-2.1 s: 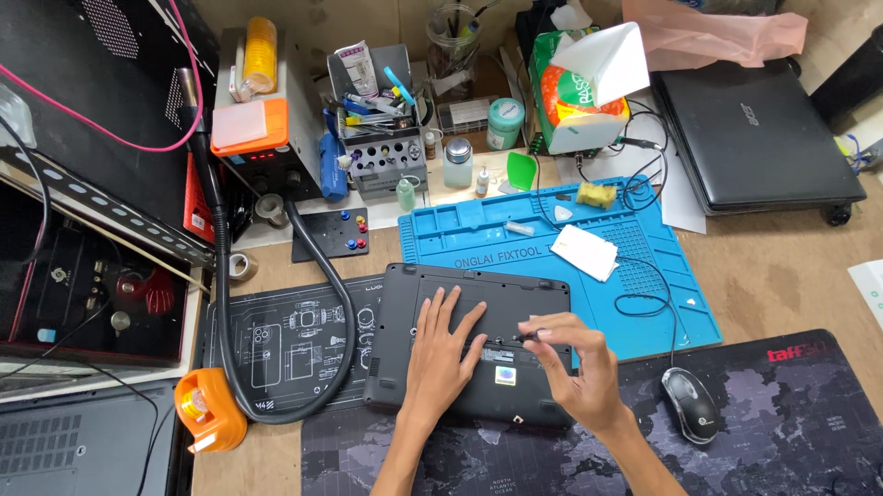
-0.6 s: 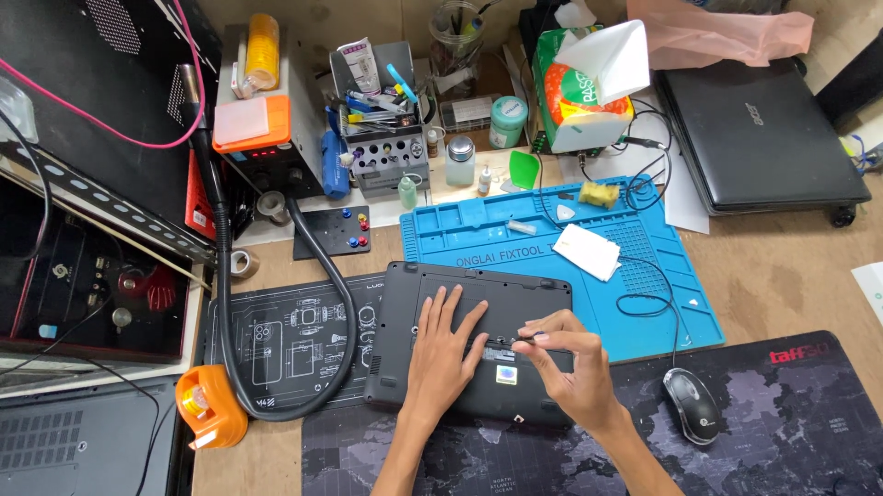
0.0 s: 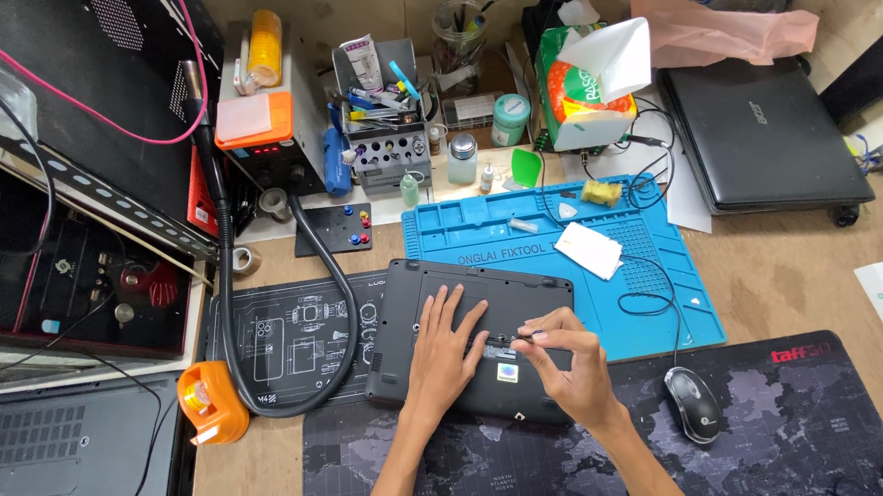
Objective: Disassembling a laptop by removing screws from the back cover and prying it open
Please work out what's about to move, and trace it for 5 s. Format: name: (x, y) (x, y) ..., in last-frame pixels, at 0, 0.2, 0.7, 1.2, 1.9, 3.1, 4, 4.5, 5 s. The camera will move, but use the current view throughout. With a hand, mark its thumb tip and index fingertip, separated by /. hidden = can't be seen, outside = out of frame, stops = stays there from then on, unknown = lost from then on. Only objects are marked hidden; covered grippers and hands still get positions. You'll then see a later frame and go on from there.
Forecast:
black upside-down laptop: (475, 342) (475, 342) (475, 342) (475, 341) (475, 316) (488, 326) (485, 344) stops
screwdriver with dark blue handle: (528, 338) (536, 339) (540, 344) (573, 341) (578, 352) (614, 355) (583, 335) (583, 335) (594, 305)
left hand: (484, 332)/(484, 302) (473, 339)/(475, 313) (411, 365)/(390, 334) (383, 353)/(381, 329) (375, 326)/(376, 291) (375, 360)/(375, 323) (397, 366)/(380, 334) (421, 371)/(403, 330) (412, 376)/(405, 340)
right hand: (518, 348)/(540, 337) (522, 347)/(550, 316) (536, 350)/(527, 342) (587, 332)/(566, 339) (597, 342)/(575, 349) (629, 352)/(612, 355) (588, 326)/(574, 344) (601, 322)/(576, 331) (607, 295)/(589, 294)

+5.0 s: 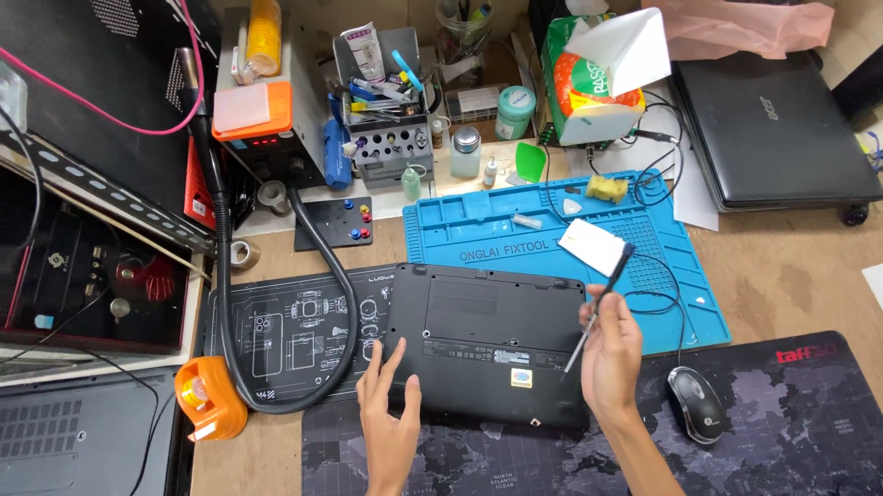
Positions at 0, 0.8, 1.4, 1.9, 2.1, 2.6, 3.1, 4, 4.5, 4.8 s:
screwdriver with dark blue handle: (599, 307) (560, 284) (561, 287) stops
left hand: (413, 378)/(406, 341) (425, 328)/(426, 298) (430, 303)/(433, 278) (433, 297)/(437, 274) (434, 289)/(437, 268) (440, 248)/(443, 243) (449, 242)/(449, 237) (441, 235)/(441, 233) stops
right hand: (613, 297)/(594, 296) (579, 284)/(585, 280) stops

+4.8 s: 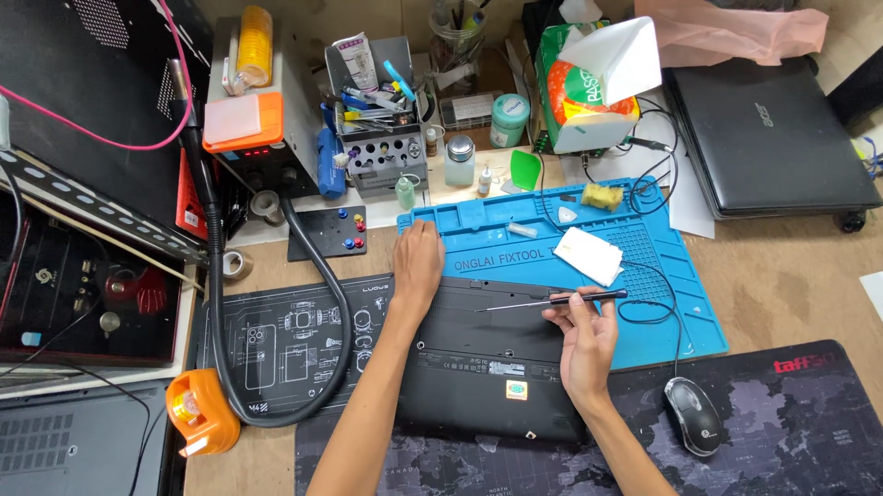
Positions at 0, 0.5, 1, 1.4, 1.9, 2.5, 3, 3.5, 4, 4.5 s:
screwdriver with dark blue handle: (556, 300) (557, 302) (539, 315) (526, 321) (531, 317) (532, 317) (532, 317) (534, 317) (535, 316) (491, 301)
tiny screw: hidden hidden (445, 322) (452, 337) (453, 331) (457, 329) (459, 330) (462, 330) (464, 334) (424, 333)
left hand: (432, 240)/(434, 240) (431, 249)/(433, 251) (441, 324)/(441, 323) (445, 334)/(449, 332) (445, 331)/(449, 335) (446, 333)/(456, 331) (446, 333)/(457, 331) (452, 334)/(466, 324) (432, 338)/(431, 308) (375, 346)/(369, 301)
right hand: (577, 298)/(583, 292) (578, 297)/(583, 291) (563, 311)/(569, 304) (548, 315)/(552, 306) (552, 315)/(554, 308) (554, 314)/(557, 308) (551, 316)/(554, 307) (552, 316)/(561, 303) (561, 313)/(570, 301) (507, 296)/(556, 267)

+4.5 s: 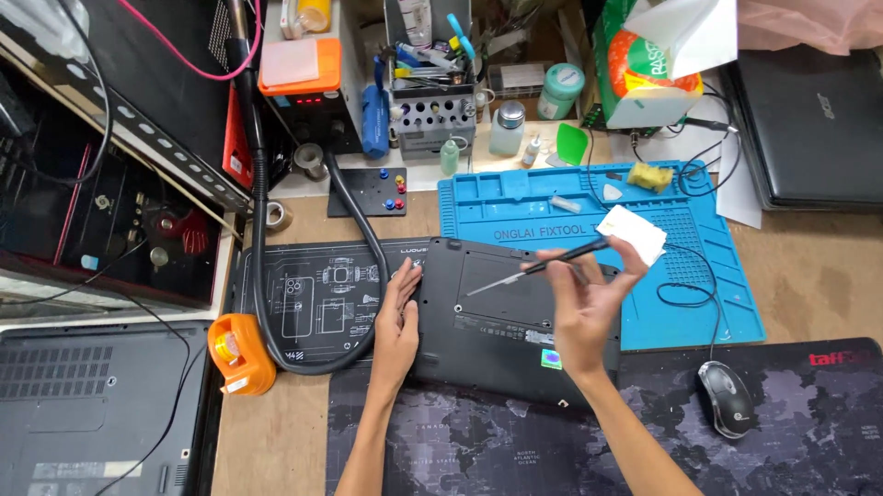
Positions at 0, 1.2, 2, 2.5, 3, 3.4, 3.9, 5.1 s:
screwdriver with dark blue handle: (539, 266) (414, 283) (411, 279) (407, 287) stops
left hand: (411, 305)/(409, 260) (409, 299)/(421, 273) (407, 299)/(419, 281) (406, 301)/(419, 285) (405, 301)/(420, 290) stops
right hand: (555, 263)/(611, 236) (412, 300)/(423, 280) (427, 286)/(421, 273) (416, 294)/(412, 272) (416, 299)/(409, 284) stops

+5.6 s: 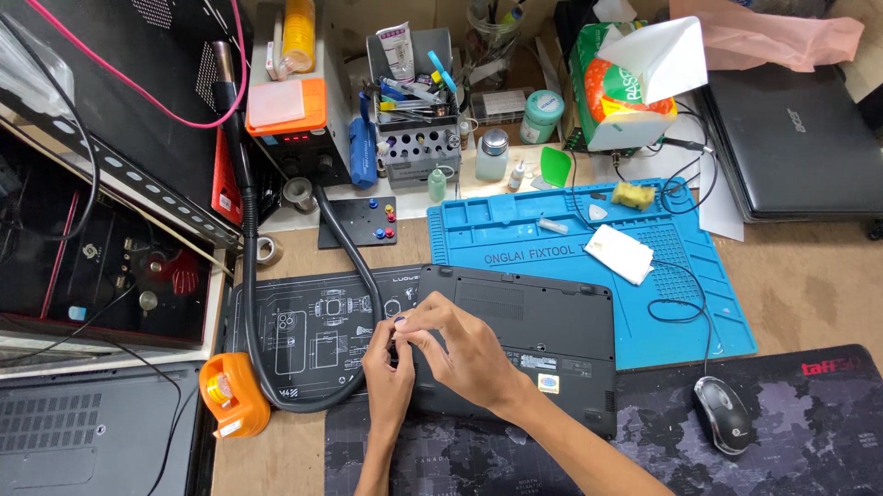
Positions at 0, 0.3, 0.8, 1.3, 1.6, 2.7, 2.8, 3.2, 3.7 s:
black upside-down laptop: (510, 350) (510, 350) (516, 351) (527, 360) (521, 356) (515, 369) (512, 364) (508, 362) (505, 361)
screwdriver with dark blue handle: (397, 328) (402, 326) (481, 300) (632, 380) (626, 371) (651, 375) (657, 370) (668, 366) (664, 358)
left hand: (400, 334)/(414, 320) (401, 336)/(413, 316) (398, 336)/(412, 311) (432, 314)/(419, 288) (428, 300)/(412, 283) (400, 313)/(399, 301) (394, 313)/(397, 301) (366, 316)/(375, 302) (369, 319)/(377, 304)
right hand: (409, 335)/(406, 323) (409, 333)/(412, 322) (465, 314)/(492, 275) (638, 329)/(622, 360) (601, 342)/(610, 353) (618, 351)/(648, 369) (623, 345)/(650, 368) (629, 347)/(664, 372) (626, 348)/(659, 369)

